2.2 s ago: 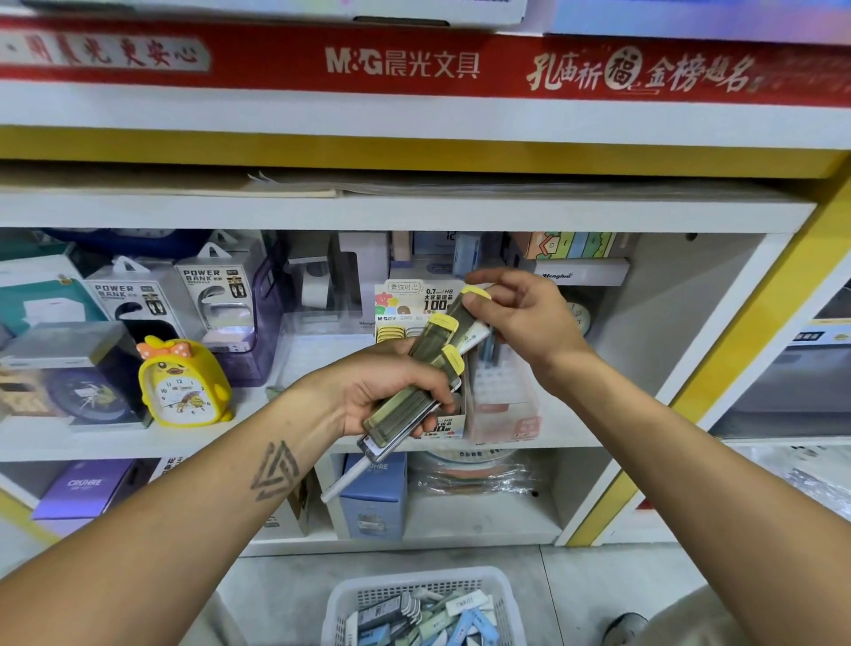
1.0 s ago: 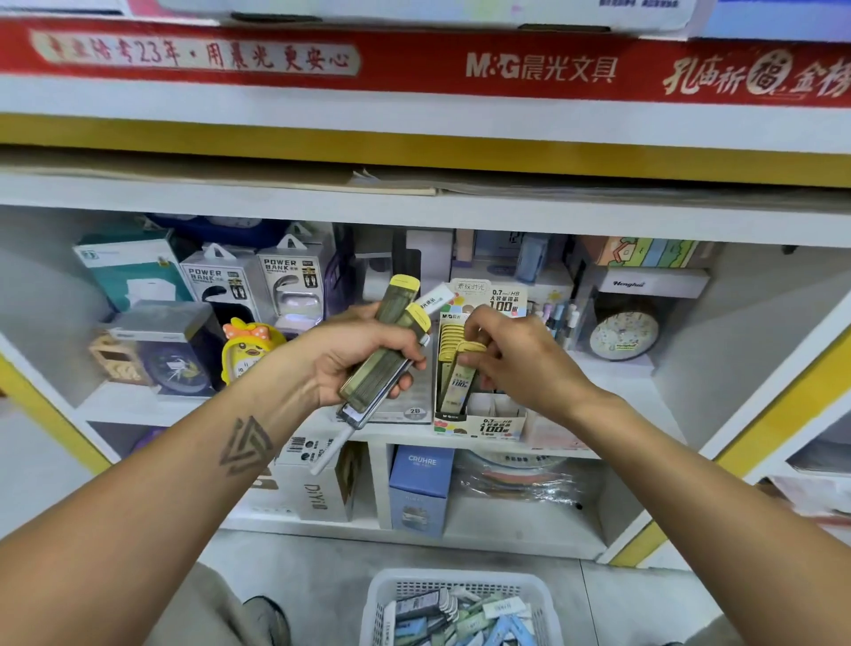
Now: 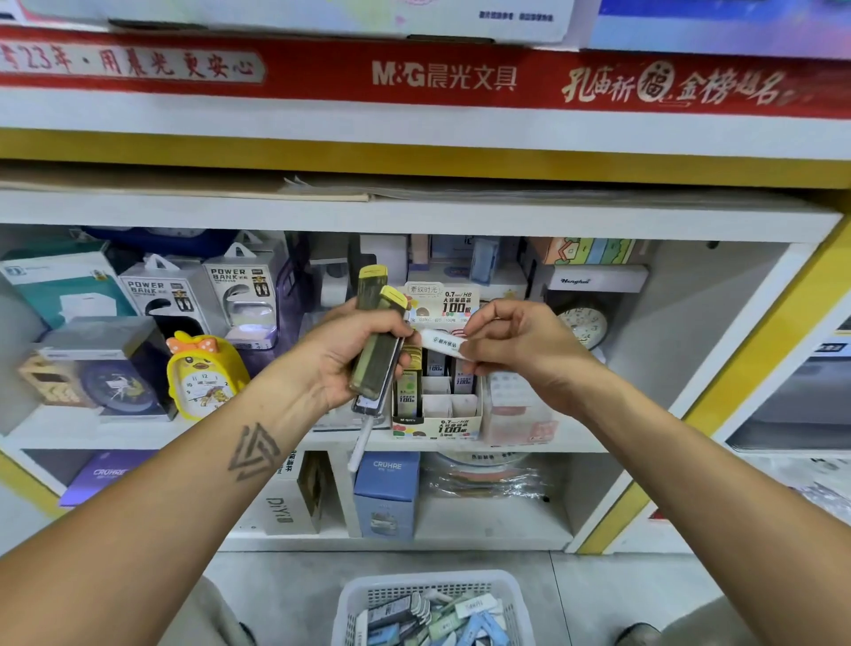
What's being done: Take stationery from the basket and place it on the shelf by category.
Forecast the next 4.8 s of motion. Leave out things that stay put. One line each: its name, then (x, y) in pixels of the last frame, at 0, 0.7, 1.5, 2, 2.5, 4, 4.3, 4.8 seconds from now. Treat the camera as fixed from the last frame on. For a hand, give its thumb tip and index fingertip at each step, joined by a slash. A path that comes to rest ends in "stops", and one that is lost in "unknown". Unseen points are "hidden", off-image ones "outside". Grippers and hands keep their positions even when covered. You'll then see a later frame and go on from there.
yellow-capped pencil lead case: (376, 349) (375, 345) (217, 370) (212, 370) (254, 342) (425, 359) (432, 357) (443, 358)
yellow-capped pencil lead case: (368, 296) (365, 294) (206, 316) (202, 318) (228, 299) (406, 340) (408, 341) (418, 329)
white eraser: (444, 344) (503, 320) (345, 383) (320, 397) hidden hidden hidden hidden
white mechanical pencil: (362, 440) (363, 439) (215, 460) (211, 465) (292, 426) (502, 346) (495, 347) hidden
white-capped pencil lead case: (370, 398) (370, 397) (221, 417) (219, 420) (286, 387) (420, 408) (425, 401) (423, 395)
left hand: (411, 337)/(402, 319) (408, 333)/(400, 320) (260, 353)/(257, 353) (258, 356)/(255, 354) (295, 318)/(294, 319) (449, 325)/(447, 333) (436, 329)/(448, 334) (452, 333)/(463, 331)
right hand: (462, 356)/(465, 338) (500, 317)/(499, 295) (355, 362)/(348, 359) (341, 370)/(336, 371) (302, 387)/(286, 376) (519, 325)/(518, 320) (507, 331)/(505, 325) (451, 318)/(452, 309)

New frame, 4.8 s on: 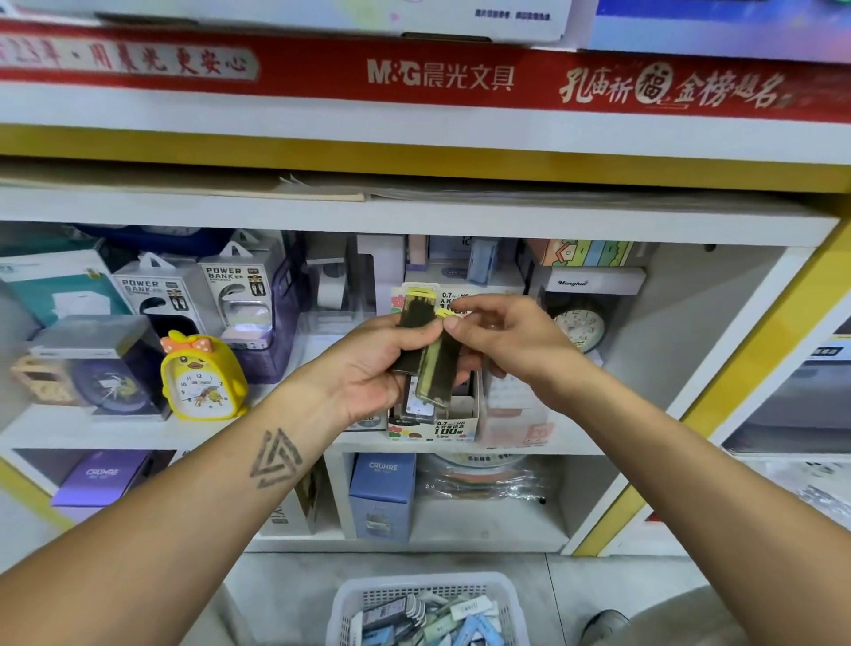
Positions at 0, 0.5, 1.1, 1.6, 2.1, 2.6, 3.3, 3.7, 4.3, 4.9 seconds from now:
yellow-capped pencil lead case: (439, 360) (451, 348) (401, 384) (397, 396) (397, 396) hidden hidden hidden hidden hidden
yellow-capped pencil lead case: (414, 330) (331, 324) (336, 330) (387, 333) (400, 337) (412, 379) (401, 401) stops
white-capped pencil lead case: (419, 397) (338, 371) (335, 383) (343, 391) (337, 389) (367, 361) (413, 354) (443, 344) (433, 360) (433, 360)
white eraser: hidden hidden hidden hidden hidden (347, 356) (395, 336) (386, 331) (392, 331) (342, 331)
left hand: (448, 334)/(459, 332) (360, 321)/(356, 318) (339, 320)/(362, 323) (396, 324)/(408, 335) (360, 332)/(368, 358) (366, 340)/(377, 341) (414, 317)/(423, 322) (395, 321)/(402, 326) (382, 328)/(398, 325) (320, 329)/(314, 310)
right hand: (447, 319)/(448, 310) (455, 310)/(455, 302) (411, 357)/(407, 348) (422, 322)/(405, 286) (425, 307)/(421, 303) (412, 354)/(411, 345) (435, 313)/(433, 305) (454, 322)/(448, 316) (417, 311)/(408, 305) (339, 332)/(359, 322)

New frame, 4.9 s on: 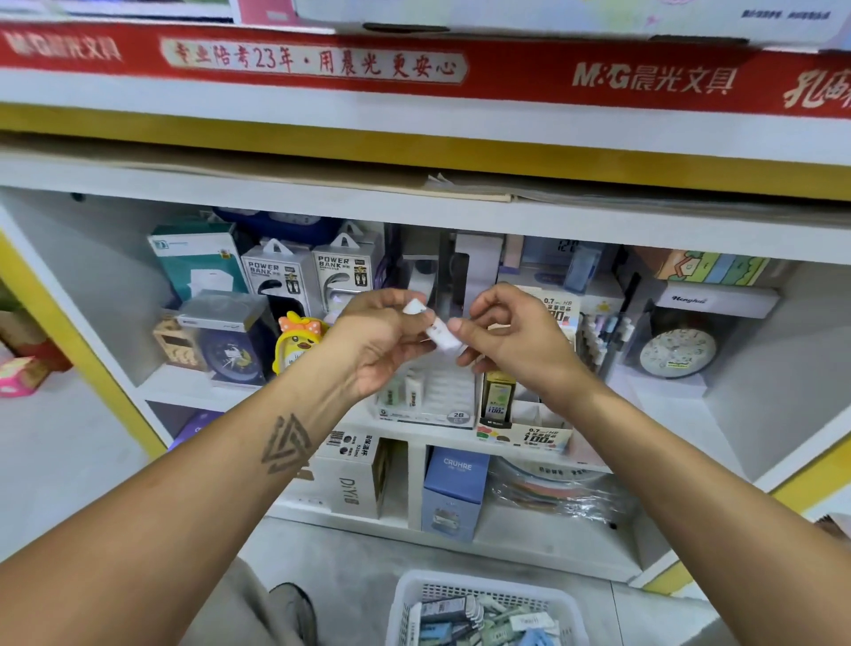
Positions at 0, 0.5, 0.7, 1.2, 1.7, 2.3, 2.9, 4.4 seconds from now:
white eraser: (433, 328) (437, 333) (427, 356) (423, 373) (414, 364) (405, 353) stops
left hand: (432, 324)/(427, 305) (375, 369)/(400, 345) (374, 393)/(407, 363) (369, 401)/(410, 371) (419, 438)/(443, 435) outside/(443, 628) outside/(457, 617) outside/(490, 627)
right hand: (452, 328)/(469, 321) (455, 325)/(444, 316) (443, 343)/(433, 344) (448, 372)/(430, 373) (485, 429)/(461, 436) outside outside outside/(524, 638)

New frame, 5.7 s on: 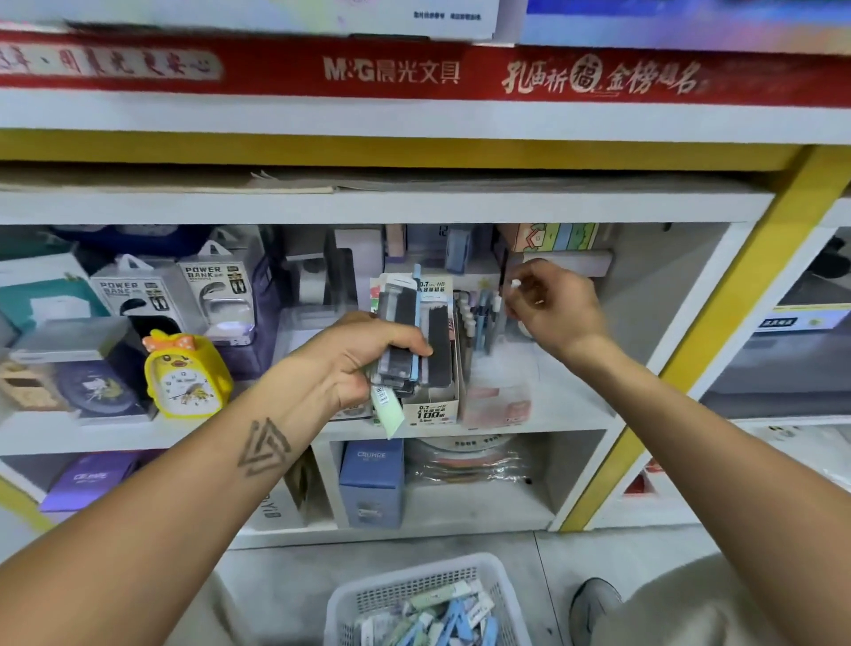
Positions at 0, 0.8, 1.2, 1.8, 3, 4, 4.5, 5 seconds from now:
bunch of grey pencil lead cases: (398, 340) (396, 342) (399, 341) (379, 331) (341, 332) (360, 330) (402, 337) (403, 336)
white-tipped mechanical pencil: (509, 296) (488, 330) (476, 351) hidden hidden hidden hidden hidden
white-capped pencil lead case: (437, 344) (436, 349) (440, 350) (447, 340) (410, 350) (407, 357) stops
blue mechanical pencil: (418, 320) (414, 320) (419, 335) (400, 322) (363, 330) (451, 302) (495, 323) (487, 326)
green eraser: (387, 410) (388, 413) (390, 415) (374, 404) (335, 406) (346, 405) (389, 405) (393, 401)
left hand: (427, 365)/(428, 341) (426, 367)/(428, 340) (432, 370)/(425, 341) (415, 357)/(417, 336) (373, 362)/(372, 345) (399, 350)/(402, 346) (440, 357)/(441, 348) (439, 349)/(441, 340)
right hand: (508, 290)/(508, 284) (503, 316)/(504, 307) (485, 337)/(480, 336) (451, 307)/(461, 290) (420, 319)/(416, 317) (472, 263)/(472, 255) (507, 287)/(501, 281) (497, 297)/(495, 281)

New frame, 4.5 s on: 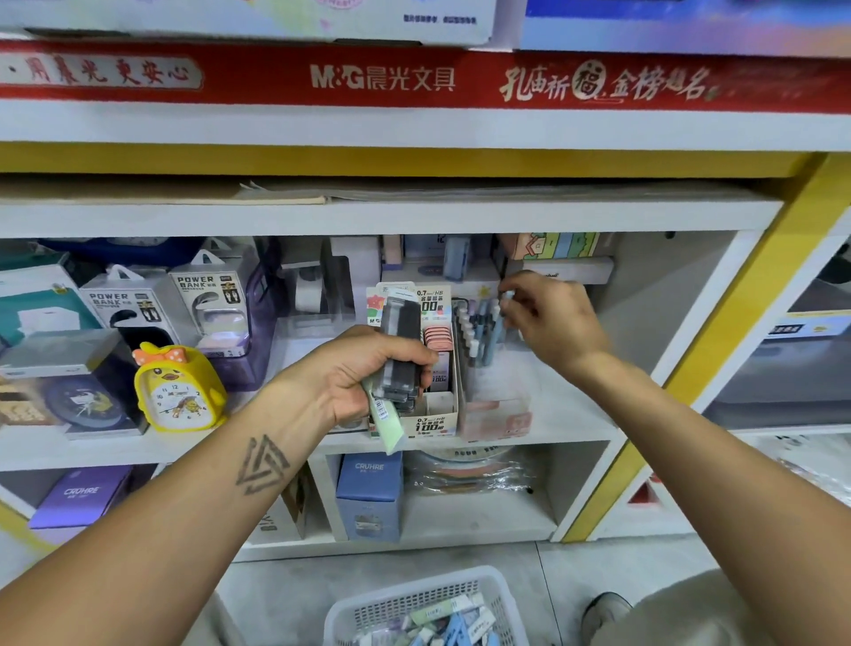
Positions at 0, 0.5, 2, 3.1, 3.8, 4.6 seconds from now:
bunch of grey pencil lead cases: (399, 350) (400, 349) (236, 322) (167, 338) (203, 312) (274, 317)
green eraser: (386, 421) (390, 415) (333, 364) (267, 384) (269, 392) (272, 402)
blue eraser: hidden hidden (249, 376) (175, 397) (230, 369) (339, 328)
left hand: (438, 371)/(439, 361) (438, 362)/(439, 353) (274, 312)/(259, 312) (214, 336)/(199, 332) (254, 295)/(241, 301) (318, 320)/(301, 317)
right hand: (507, 296)/(501, 289) (497, 306)/(494, 290) (354, 351)/(343, 340) (279, 367)/(268, 365) (249, 379)/(250, 371) (350, 363)/(353, 345)

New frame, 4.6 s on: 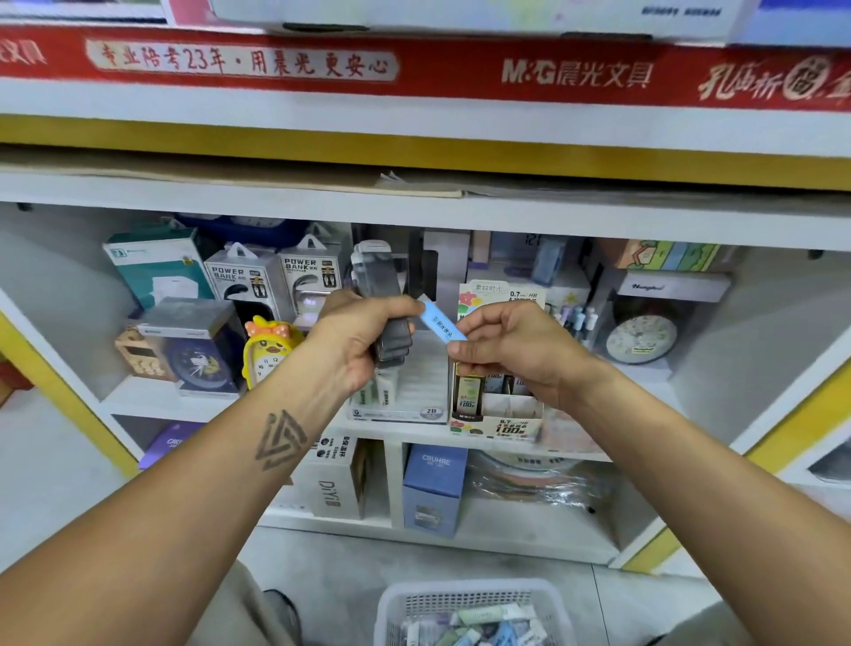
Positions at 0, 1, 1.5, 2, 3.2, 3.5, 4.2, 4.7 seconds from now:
bunch of grey pencil lead cases: (382, 304) (325, 323) (329, 324) (343, 326) (455, 323) (454, 328) (462, 338) (443, 324)
blue eraser: (440, 321) (404, 384) (404, 387) (410, 396) stops
white-capped pencil lead case: hidden hidden hidden hidden (531, 353) (508, 359) (501, 376) (501, 376)
white-capped pencil lead case: hidden hidden hidden hidden (457, 327) (459, 331) (484, 340) (507, 351)
left hand: (423, 311)/(406, 306) (368, 331)/(349, 319) (373, 337)/(350, 325) (387, 338)/(366, 328) (477, 307)/(480, 309) (478, 317)/(479, 319) (502, 336)/(499, 329) (460, 313)/(464, 319)
right hand: (450, 357)/(451, 339) (414, 372)/(398, 366) (428, 373)/(402, 367) (424, 355)/(402, 352) (533, 338)/(533, 331) (515, 339)/(508, 331) (498, 303)/(501, 301) (536, 315)/(533, 307)

